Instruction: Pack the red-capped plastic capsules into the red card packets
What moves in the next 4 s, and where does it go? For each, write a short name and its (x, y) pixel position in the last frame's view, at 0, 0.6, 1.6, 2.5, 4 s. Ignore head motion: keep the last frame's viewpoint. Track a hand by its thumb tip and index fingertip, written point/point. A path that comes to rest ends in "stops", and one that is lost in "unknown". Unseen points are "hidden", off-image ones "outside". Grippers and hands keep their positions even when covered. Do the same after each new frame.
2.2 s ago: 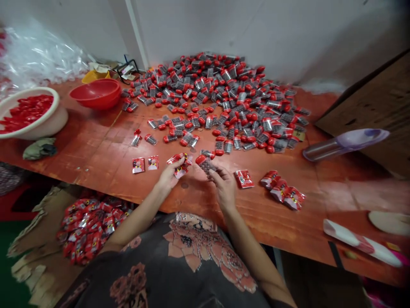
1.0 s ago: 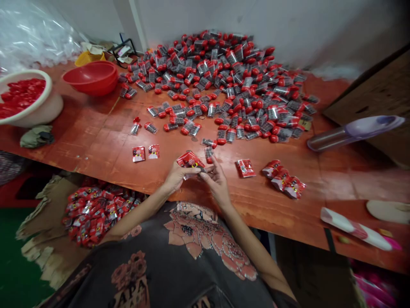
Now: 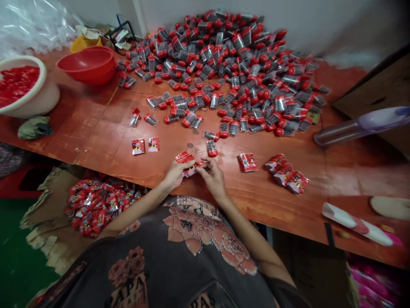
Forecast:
stack of red card packets: (186, 163) (180, 160) (178, 155) (181, 154) (188, 154)
red-capped plastic capsule: (211, 149) (209, 152) (197, 161) (203, 167) (203, 164)
left hand: (196, 162)/(192, 161) (188, 151)/(183, 153) (190, 146)/(187, 148) (195, 149)/(189, 149) (204, 161)/(200, 156)
right hand: (197, 169)/(199, 159) (211, 153)/(205, 149) (199, 165)/(196, 156) (204, 167)/(201, 159) (203, 169)/(204, 155)

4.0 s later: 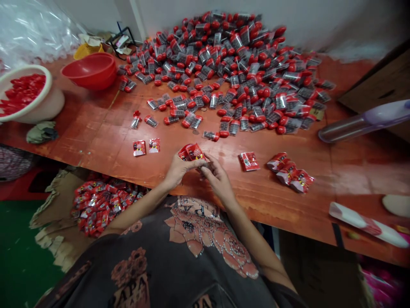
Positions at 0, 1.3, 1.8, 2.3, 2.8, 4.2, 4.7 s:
stack of red card packets: (187, 154) (181, 156) (176, 151) (174, 151) (178, 152) (178, 150) (186, 159)
red-capped plastic capsule: (211, 135) (211, 135) (205, 135) (198, 147) (199, 155) (200, 159) (202, 162)
red card packet: (196, 154) (203, 169) (203, 169) (203, 169) hidden hidden hidden
left hand: (203, 160)/(199, 155) (193, 156)/(188, 153) (183, 147)/(180, 146) (181, 145)/(179, 146) (188, 143)/(184, 145) (194, 153)/(190, 150) (199, 161)/(196, 156)
right hand: (202, 168)/(204, 154) (195, 157)/(193, 146) (199, 139)/(203, 137) (197, 150)/(196, 143) (196, 159)/(197, 147) (200, 164)/(201, 153) (203, 163)/(202, 159)

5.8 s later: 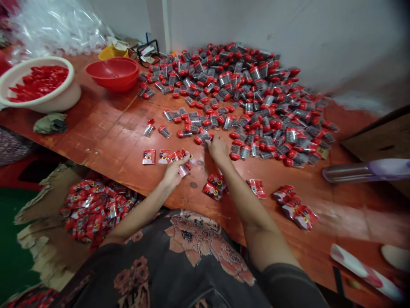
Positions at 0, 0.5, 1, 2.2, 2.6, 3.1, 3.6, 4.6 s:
stack of red card packets: (183, 162) (185, 162) (189, 163) (193, 163) (194, 164) (194, 165) (195, 167) (200, 171)
red-capped plastic capsule: (207, 139) (209, 162) (211, 174) (220, 181) (220, 182) (220, 184) (223, 182) (221, 187)
red card packet: hidden hidden hidden (203, 164) (203, 165) (204, 165) (205, 169) (208, 174)
left hand: (190, 156)/(187, 155) (190, 155)/(189, 153) (199, 156)/(197, 155) (212, 172)/(203, 166) (212, 170)/(204, 166) (211, 167)/(203, 166) (214, 175)/(206, 171) (216, 182)/(209, 175)
right hand: (208, 140)/(212, 136) (208, 166)/(209, 152) (208, 178)/(209, 161) (215, 184)/(213, 173) (219, 187)/(216, 175) (219, 189)/(217, 176) (220, 187)/(217, 177) (215, 191)/(216, 177)

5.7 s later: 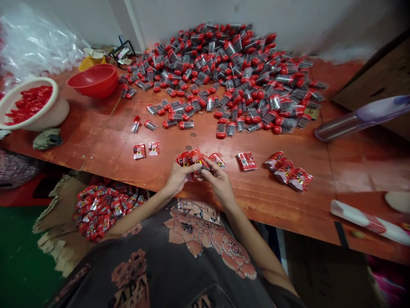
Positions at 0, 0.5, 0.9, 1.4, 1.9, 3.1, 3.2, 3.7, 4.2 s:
stack of red card packets: (185, 160) (180, 164) (172, 157) (167, 149) (169, 148) (172, 143) (172, 142) (176, 144) (175, 145)
red-capped plastic capsule: (186, 125) (186, 125) (186, 125) (184, 125) (185, 144) (192, 148) (193, 148) (195, 153) (196, 155)
red card packet: (197, 158) (212, 160) (210, 159) (207, 158) hidden hidden hidden hidden hidden
red card packet: hidden hidden hidden hidden hidden (180, 140) (182, 140) (186, 142) (186, 145)
left hand: (202, 165)/(197, 163) (187, 161)/(186, 155) (177, 152)/(177, 151) (171, 142)/(170, 142) (173, 137)/(172, 139) (182, 137)/(181, 140) (186, 141)/(184, 142) (191, 148)/(188, 145) (192, 150)/(187, 143)
right hand: (202, 171)/(202, 157) (210, 164)/(211, 155) (178, 153)/(177, 149) (189, 131)/(185, 124) (188, 151)/(189, 138) (197, 154)/(194, 142) (197, 154)/(195, 142) (197, 160)/(196, 145) (198, 163)/(196, 149)

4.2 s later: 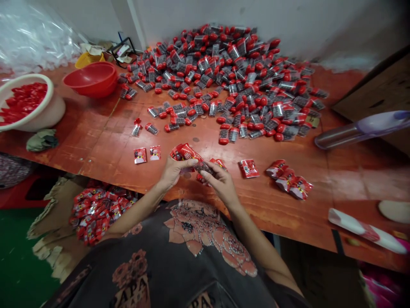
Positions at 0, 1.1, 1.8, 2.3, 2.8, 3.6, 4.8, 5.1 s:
stack of red card packets: (181, 154) (190, 161) (187, 173) (188, 164) (183, 157) (180, 154) (180, 156) (183, 154)
red-capped plastic capsule: (224, 136) (224, 136) (224, 136) (224, 136) (217, 144) (201, 160) (207, 165) (205, 162)
red card packet: (191, 154) (200, 160) (214, 167) (211, 169) (208, 171) hidden hidden hidden
left hand: (198, 160)/(192, 152) (206, 168)/(200, 163) (196, 169)/(193, 167) (197, 161)/(193, 156) (187, 147)/(187, 145) (193, 150)/(189, 148) (195, 153)/(188, 148) (202, 160)/(196, 156)
right hand: (203, 173)/(201, 158) (205, 174)/(210, 155) (216, 175)/(215, 168) (201, 163)/(198, 153) unknown

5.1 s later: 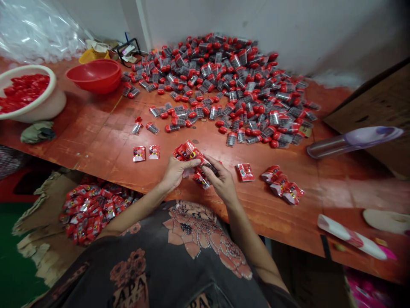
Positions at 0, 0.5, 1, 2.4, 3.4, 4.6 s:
stack of red card packets: (183, 153) (186, 157) (189, 153) (192, 165) (188, 157) (183, 153)
red-capped plastic capsule: (204, 163) (204, 168) (211, 166) (212, 170) hidden hidden
red-capped plastic capsule: (231, 139) (231, 139) (231, 139) (231, 139) (231, 139) (204, 160)
red card packet: (192, 152) (195, 157) (199, 154) (206, 162) (205, 172) hidden
left hand: (201, 161)/(196, 156) (204, 164)/(200, 159) (207, 159)/(201, 156) (204, 160)/(200, 156) (199, 153)/(197, 151) (195, 146)/(191, 145)
right hand: (204, 168)/(202, 154) (203, 169)/(203, 157) (206, 167)/(206, 160) (210, 168)/(209, 162) (214, 145)/(211, 140) (202, 167)/(206, 151)

